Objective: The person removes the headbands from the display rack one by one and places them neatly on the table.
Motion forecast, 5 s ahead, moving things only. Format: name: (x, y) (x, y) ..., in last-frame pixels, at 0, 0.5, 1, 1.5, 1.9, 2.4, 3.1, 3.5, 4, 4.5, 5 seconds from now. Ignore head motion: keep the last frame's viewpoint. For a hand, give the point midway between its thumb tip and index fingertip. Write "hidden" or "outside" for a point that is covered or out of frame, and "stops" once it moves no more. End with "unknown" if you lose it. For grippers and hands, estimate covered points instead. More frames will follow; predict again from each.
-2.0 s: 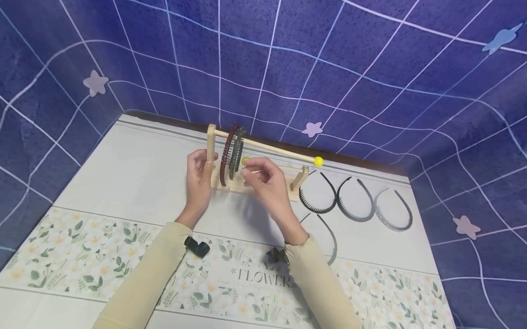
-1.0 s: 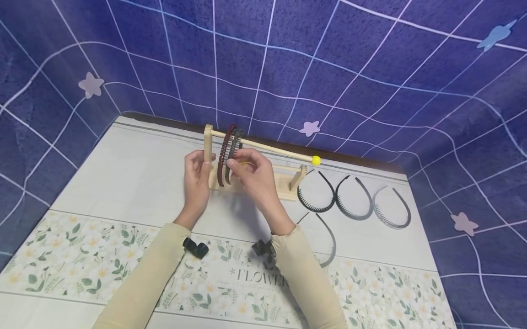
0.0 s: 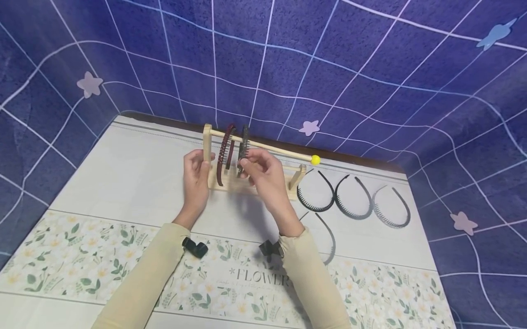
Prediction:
black toothed headband: (244, 149) (253, 147) (260, 145) (265, 143) (272, 139) (282, 137) (297, 139) (308, 139) (317, 139) (330, 143) (338, 154)
right hand: (237, 159) (248, 156) (256, 154) (261, 152) (269, 149) (280, 149) (295, 150) (306, 150) (316, 150) (329, 154) (335, 165)

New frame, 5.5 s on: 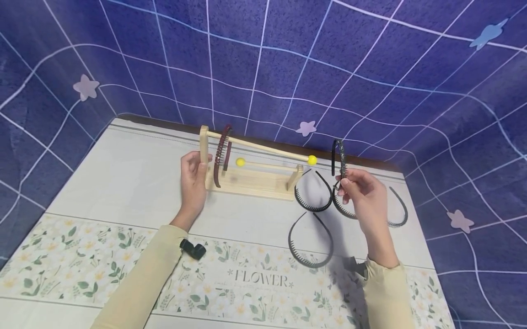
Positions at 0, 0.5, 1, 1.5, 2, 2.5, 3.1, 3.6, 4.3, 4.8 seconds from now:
black toothed headband: (340, 164) (345, 178) (337, 194) (341, 212) (350, 224) (355, 233) (357, 244) stops
right hand: (336, 178) (344, 193) (346, 214) (351, 233) (359, 246) (363, 254) (367, 263) (366, 268) stops

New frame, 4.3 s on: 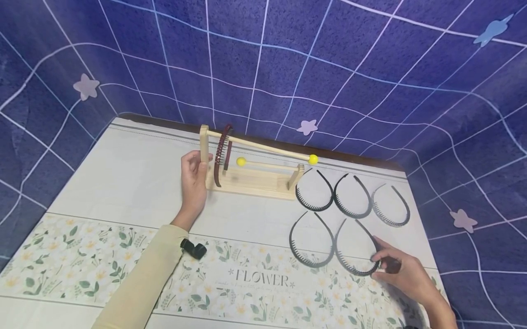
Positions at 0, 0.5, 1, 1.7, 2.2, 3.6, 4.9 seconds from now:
right hand: (366, 269) (365, 269) (363, 268) (352, 241) (324, 215) (253, 183) (210, 159)

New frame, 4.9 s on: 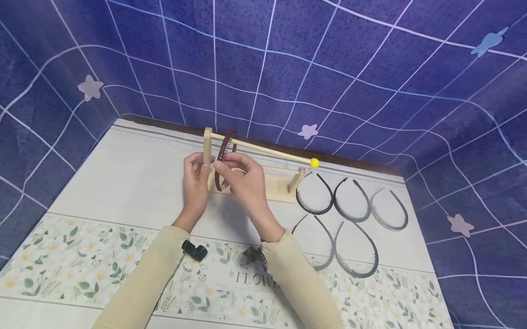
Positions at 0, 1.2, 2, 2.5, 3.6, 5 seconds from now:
dark red toothed headband: (224, 154) (238, 147) (252, 137) (269, 137) (303, 140) (333, 162)
right hand: (214, 161) (229, 157) (245, 154) (261, 154) (300, 155) (331, 175)

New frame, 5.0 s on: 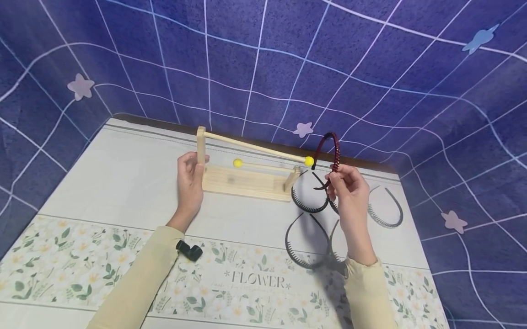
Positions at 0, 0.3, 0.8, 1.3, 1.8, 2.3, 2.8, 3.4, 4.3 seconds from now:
dark red toothed headband: (328, 160) (335, 166) (346, 182) (342, 202) (351, 220) (367, 236) (390, 246) (400, 255) (393, 260)
right hand: (326, 173) (335, 178) (349, 195) (352, 220) (361, 241) (379, 255) (402, 265) (412, 274) (403, 273)

